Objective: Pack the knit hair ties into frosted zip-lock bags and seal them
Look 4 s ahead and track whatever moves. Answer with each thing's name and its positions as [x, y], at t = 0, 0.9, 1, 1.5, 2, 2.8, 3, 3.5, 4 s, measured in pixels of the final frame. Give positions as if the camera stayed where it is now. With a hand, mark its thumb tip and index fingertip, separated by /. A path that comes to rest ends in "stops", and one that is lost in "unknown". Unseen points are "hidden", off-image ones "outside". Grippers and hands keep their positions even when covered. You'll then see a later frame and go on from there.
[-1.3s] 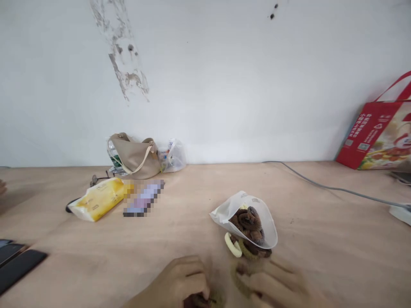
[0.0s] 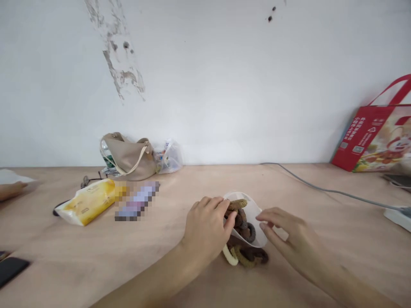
frosted zip-lock bag: [243, 222] [232, 228] [231, 232] [226, 227] [222, 229] [221, 228] [224, 227] [231, 237] [240, 218]
cream knit hair tie: [229, 255] [229, 255] [229, 255] [229, 255] [229, 255] [219, 209] [223, 211] [229, 218] [244, 202]
olive knit hair tie: [245, 258] [245, 258] [245, 258] [245, 263] [212, 210] [206, 208] [209, 209] hidden hidden
dark brown knit hair tie: [257, 255] [240, 213] [222, 207] hidden hidden hidden hidden hidden hidden
bunch of brown knit hair ties: [230, 215] [217, 214] [215, 217] [214, 219] [210, 223] [208, 221] [211, 221] [212, 224] hidden
left hand: [230, 212]/[230, 206] [208, 214]/[221, 199] [208, 216]/[222, 199] [201, 211]/[219, 196] [199, 213]/[218, 191] [197, 211]/[218, 192] [198, 213]/[220, 192] [196, 217]/[217, 218] [206, 205]/[203, 195]
right hand: [264, 222]/[255, 221] [254, 227]/[244, 228] [247, 226]/[235, 224] [257, 269]/[253, 270] [242, 239]/[232, 243] [242, 225]/[235, 214] [256, 222]/[244, 210] [274, 215]/[258, 202] [279, 201]/[270, 199]

